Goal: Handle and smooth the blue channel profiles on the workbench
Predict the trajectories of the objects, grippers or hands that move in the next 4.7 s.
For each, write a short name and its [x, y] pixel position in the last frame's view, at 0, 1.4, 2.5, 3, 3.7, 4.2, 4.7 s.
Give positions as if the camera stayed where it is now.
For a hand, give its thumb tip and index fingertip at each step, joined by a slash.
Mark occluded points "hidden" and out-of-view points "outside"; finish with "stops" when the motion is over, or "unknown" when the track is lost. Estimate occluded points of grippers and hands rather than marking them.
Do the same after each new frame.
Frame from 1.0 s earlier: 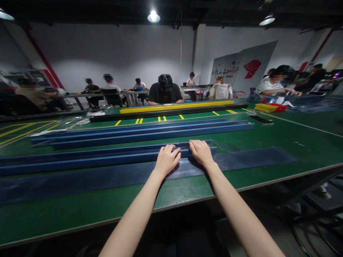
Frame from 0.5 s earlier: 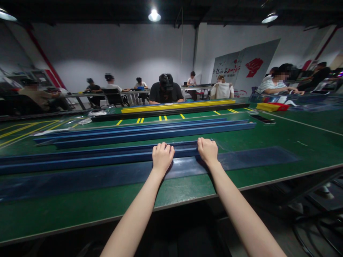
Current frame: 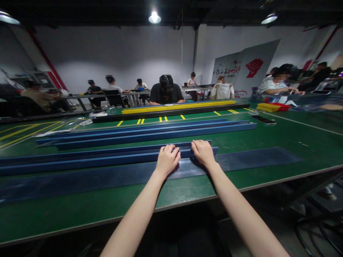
long blue channel profile: [108, 156] [108, 157] [115, 157] [119, 157] stops
left hand: [179, 153]/[180, 149] [180, 153]/[180, 150] [180, 154]/[180, 151] [187, 152]/[187, 151] [194, 153]/[193, 152] [191, 154]/[190, 151] [190, 154]/[190, 151]
right hand: [192, 144]/[192, 147] [190, 145]/[190, 147] [220, 141]/[215, 142] [220, 142]/[214, 143] unknown

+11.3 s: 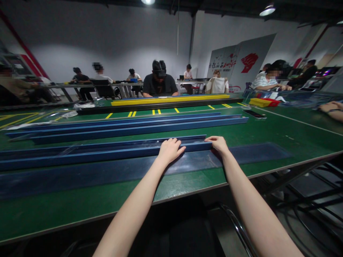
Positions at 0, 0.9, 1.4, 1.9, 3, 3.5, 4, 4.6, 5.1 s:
long blue channel profile: [106, 152] [105, 152] [105, 152] [105, 152] [105, 152] [102, 152] [101, 152] [100, 151] [97, 151]
left hand: [185, 148]/[179, 146] [184, 148]/[178, 147] [184, 148]/[179, 147] [184, 148]/[180, 147] [184, 148]/[180, 146] [184, 148]/[180, 146] [183, 148]/[180, 146] [173, 150]/[173, 148] [172, 152]/[169, 148]
right hand: [205, 141]/[205, 141] [205, 141]/[205, 141] [206, 139]/[206, 140] [208, 138]/[206, 139] [208, 137]/[206, 138] [199, 138]/[202, 144] [199, 138]/[201, 144] [181, 147]/[184, 147] [173, 149]/[179, 147]

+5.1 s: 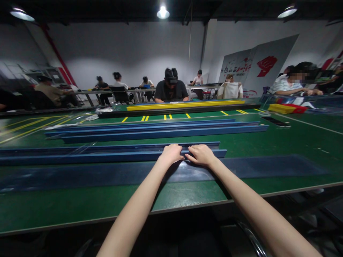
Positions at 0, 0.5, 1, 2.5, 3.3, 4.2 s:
left hand: [184, 158]/[181, 154] [180, 156]/[176, 151] [176, 156]/[171, 152] [179, 158]/[173, 153] [180, 156]/[173, 154] [177, 155]/[171, 153]
right hand: [185, 155]/[190, 154] [186, 142]/[192, 149] [190, 145]/[192, 151] [191, 152]/[194, 152] stops

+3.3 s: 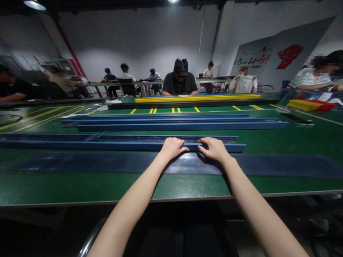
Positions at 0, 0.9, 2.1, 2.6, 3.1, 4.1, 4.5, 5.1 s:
long blue channel profile: [125, 143] [125, 143] [125, 142] [131, 142] [132, 142] [138, 143] stops
right hand: [199, 147]/[198, 144] [199, 146]/[197, 143] [193, 146]/[193, 146] [204, 145]/[205, 146] [195, 147]/[198, 146] [204, 146]/[205, 146] [199, 147]/[199, 145] [200, 147]/[196, 143]

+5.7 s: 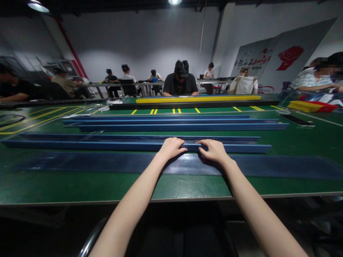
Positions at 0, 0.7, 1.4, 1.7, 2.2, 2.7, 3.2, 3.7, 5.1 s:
long blue channel profile: [139, 143] [139, 143] [139, 143] [140, 143] [140, 143] [140, 143] [147, 143] [149, 143] [156, 143]
right hand: [200, 148]/[197, 143] [200, 148]/[197, 143] [200, 148]/[196, 142] [200, 148]/[196, 142] [197, 145]/[197, 145] [194, 146]/[196, 147] [204, 145]/[206, 147] stops

